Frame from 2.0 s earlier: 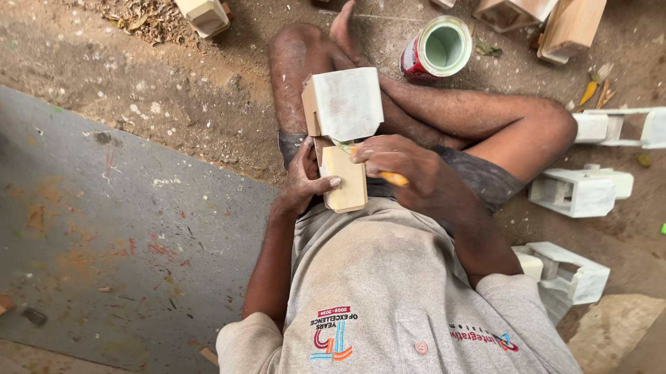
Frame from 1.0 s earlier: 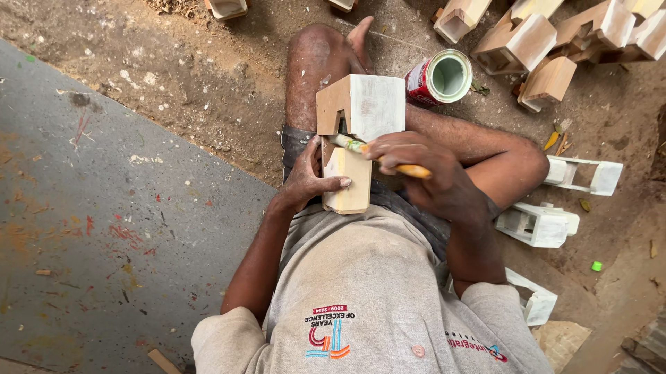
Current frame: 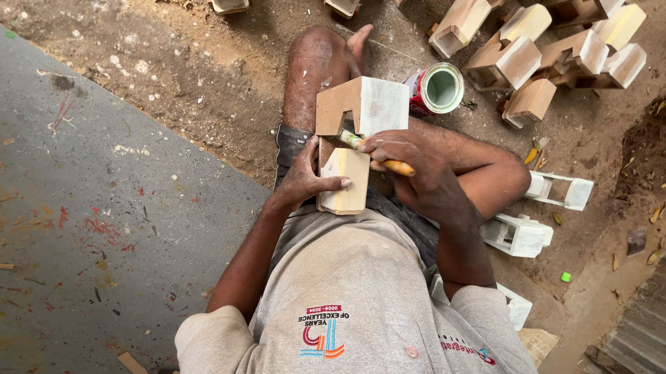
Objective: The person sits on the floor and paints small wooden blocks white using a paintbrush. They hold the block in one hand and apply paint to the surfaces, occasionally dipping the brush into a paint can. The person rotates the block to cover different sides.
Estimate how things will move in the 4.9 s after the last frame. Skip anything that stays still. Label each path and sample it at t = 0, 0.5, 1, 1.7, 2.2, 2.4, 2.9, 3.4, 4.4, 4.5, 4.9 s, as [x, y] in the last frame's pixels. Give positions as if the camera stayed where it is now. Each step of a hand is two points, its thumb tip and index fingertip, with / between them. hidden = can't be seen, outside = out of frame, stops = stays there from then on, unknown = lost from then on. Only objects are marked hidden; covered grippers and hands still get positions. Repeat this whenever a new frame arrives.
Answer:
partly white-painted wooden toy truck: [356, 141] [349, 139] [348, 139] [350, 142] [349, 141] [347, 141] [348, 139] [345, 136] [332, 128] stops
orange-handled paintbrush: [375, 154] [380, 158] [390, 161] [374, 181] [381, 189] [406, 197] [421, 186] [403, 186] [419, 202] [420, 200] [406, 189]
left hand: [346, 186]/[327, 134] [338, 184]/[322, 134] [340, 184]/[327, 137] [342, 185]/[332, 142] [342, 186]/[330, 142] [343, 186]/[328, 143] [344, 184]/[330, 138] [342, 179]/[326, 135] [327, 172]/[315, 128] stops
right hand: [382, 167]/[376, 155] [380, 171]/[394, 162] [384, 175]/[399, 164] [365, 199]/[390, 193] [369, 203]/[400, 203] [386, 205]/[423, 205] [408, 186]/[444, 190] [386, 195]/[425, 194] [416, 214]/[446, 221] [418, 213]/[452, 221] [390, 193]/[424, 200]

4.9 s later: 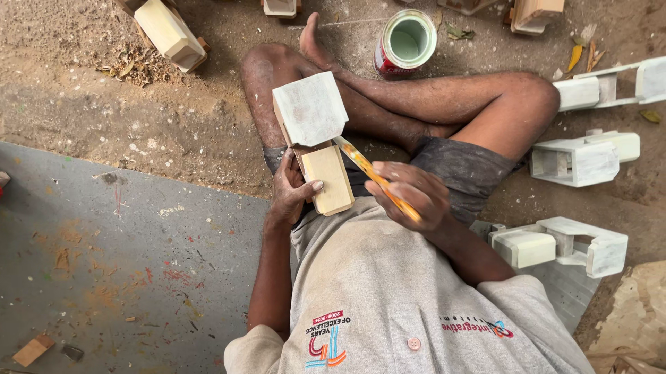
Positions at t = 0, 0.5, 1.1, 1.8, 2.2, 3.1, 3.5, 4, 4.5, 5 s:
partly white-painted wooden toy truck: [314, 139] [327, 139] [337, 141] [341, 144] [338, 144] [311, 157] [299, 159] [303, 146] [310, 137] [309, 136]
orange-handled paintbrush: [377, 178] [380, 176] [385, 185] [380, 171] [396, 174] [494, 166] [515, 82] [458, 33] [469, 31] [511, 46]
left hand: [319, 185]/[299, 143] [335, 185]/[313, 147] [346, 186]/[321, 147] [346, 190]/[322, 147] [346, 189]/[321, 148] [323, 194]/[316, 157] [316, 193]/[314, 165] [321, 179]/[313, 153] [326, 169]/[315, 143] [327, 171]/[314, 141]
right hand: [367, 186]/[394, 184] [368, 184]/[396, 179] [380, 196]/[405, 194] [372, 178]/[390, 169] [394, 181]/[416, 177] [540, 175]/[570, 176] [540, 86]/[560, 84] [446, 28]/[464, 15] [468, 17]/[474, 20] [532, 38]/[537, 40]

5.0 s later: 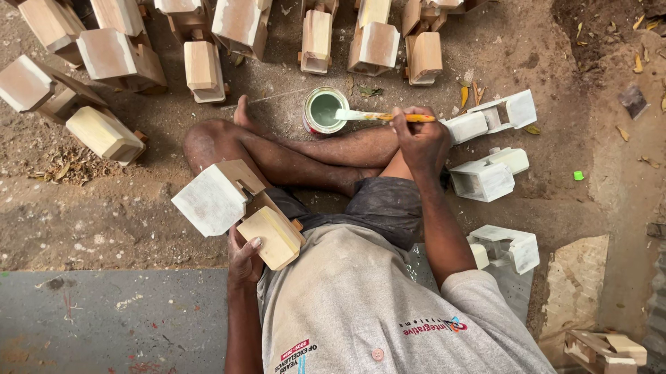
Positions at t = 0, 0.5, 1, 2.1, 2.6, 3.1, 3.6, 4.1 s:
partly white-painted wooden toy truck: [238, 211] [232, 205] [219, 191] [230, 189] [233, 193] [230, 195] [225, 198] [224, 200]
orange-handled paintbrush: [385, 116] [406, 115] [396, 176] [353, 230] [319, 226] [315, 231] [314, 220] [307, 223]
left hand: [257, 242]/[246, 210] [255, 238]/[250, 205] [250, 231]/[238, 190] [264, 215]/[248, 187] [267, 233]/[249, 189] [257, 244]/[250, 192] [259, 244]/[247, 198] [255, 247]/[244, 202]
right hand: [398, 110]/[403, 110] [442, 118]/[445, 118] [437, 167]/[426, 168] [401, 241]/[398, 229] [344, 236]/[346, 225] [324, 241]/[326, 231] [326, 234]/[330, 221] [320, 242]/[325, 228]

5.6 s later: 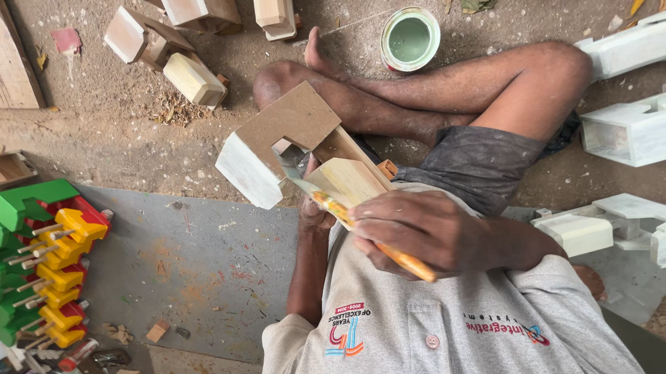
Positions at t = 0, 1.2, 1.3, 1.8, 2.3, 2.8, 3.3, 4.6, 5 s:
partly white-painted wooden toy truck: [300, 154] [307, 152] [308, 152] [300, 150] [308, 146] [320, 134] [327, 130] [313, 134] [310, 133]
orange-handled paintbrush: [352, 220] [342, 187] [338, 197] [340, 186] [348, 188] [348, 192] [334, 207] [358, 195] [355, 197]
left hand: [322, 200]/[324, 152] [338, 197]/[336, 158] [337, 197]/[336, 159] [331, 194]/[330, 150] [335, 186]/[334, 144] [345, 179]/[332, 144] [348, 173]/[331, 139] [338, 175]/[329, 143] [337, 175]/[328, 144]
right hand: [363, 244]/[364, 229] [344, 202]/[349, 189] [339, 210]/[341, 197] [346, 205]/[337, 194] [351, 208]/[340, 199] [353, 208]/[336, 202] [337, 223]/[332, 209] [362, 221]/[355, 203] [362, 227]/[358, 209]

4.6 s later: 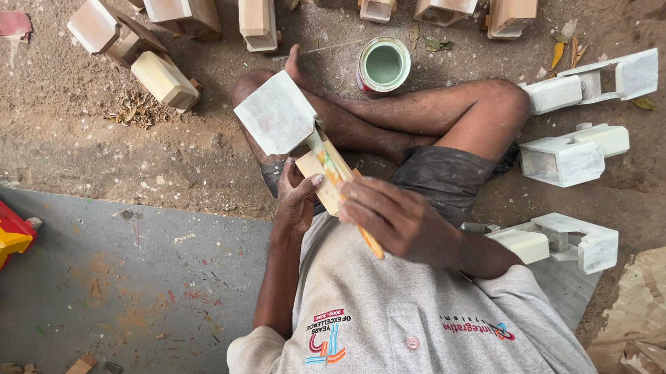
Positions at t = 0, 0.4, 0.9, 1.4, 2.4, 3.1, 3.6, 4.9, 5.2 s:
partly white-painted wooden toy truck: [293, 138] [291, 137] [291, 140] [292, 142] [289, 158] [298, 163] [301, 164] [285, 162] [285, 161]
orange-handled paintbrush: [344, 192] [341, 194] [332, 207] [346, 214] [409, 179] [412, 181] [414, 174] [410, 70] [397, 76]
left hand: [317, 179]/[307, 149] [316, 179]/[306, 150] [312, 183]/[307, 154] [311, 183]/[304, 154] [311, 202]/[300, 163] [314, 206]/[309, 170] [316, 209]/[312, 174] [303, 205]/[298, 169] [302, 204]/[296, 168]
right hand: [347, 219]/[342, 199] [345, 225]/[344, 206] [339, 234]/[333, 214] [352, 243]/[355, 223] [431, 189]/[441, 181] [429, 186]/[434, 177] [437, 179]/[444, 171] [408, 70]/[417, 60] [382, 72]/[389, 64]

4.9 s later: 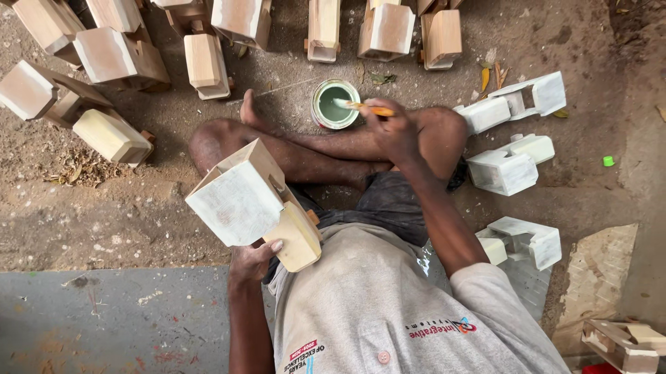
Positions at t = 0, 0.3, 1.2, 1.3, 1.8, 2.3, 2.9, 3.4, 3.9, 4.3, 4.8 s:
partly white-painted wooden toy truck: [255, 205] [254, 204] [260, 204] [261, 204] [283, 205] [289, 208] [297, 205] [304, 206] [281, 210] [280, 208] [284, 205]
orange-handled paintbrush: [363, 107] [352, 112] [406, 113] [419, 117] [421, 191] [407, 206] [416, 212] [409, 205] [420, 207] [412, 211] [401, 221]
left hand: [278, 245]/[268, 209] [277, 245]/[266, 209] [284, 245]/[272, 207] [285, 245]/[273, 206] [299, 249]/[288, 204] [301, 253]/[292, 207] [305, 251]/[297, 202] [307, 253]/[292, 197] [293, 256]/[280, 206] [293, 252]/[280, 203] [295, 248]/[287, 204]
right hand: [361, 107]/[369, 98] [338, 111]/[343, 102] [420, 108]/[423, 109] [437, 113]/[438, 111] [459, 198]/[464, 189] [425, 215]/[428, 203] [428, 219]/[432, 213] [417, 212]/[421, 205] [448, 218]/[457, 212] [439, 223]/[446, 216] [417, 230]/[428, 225]

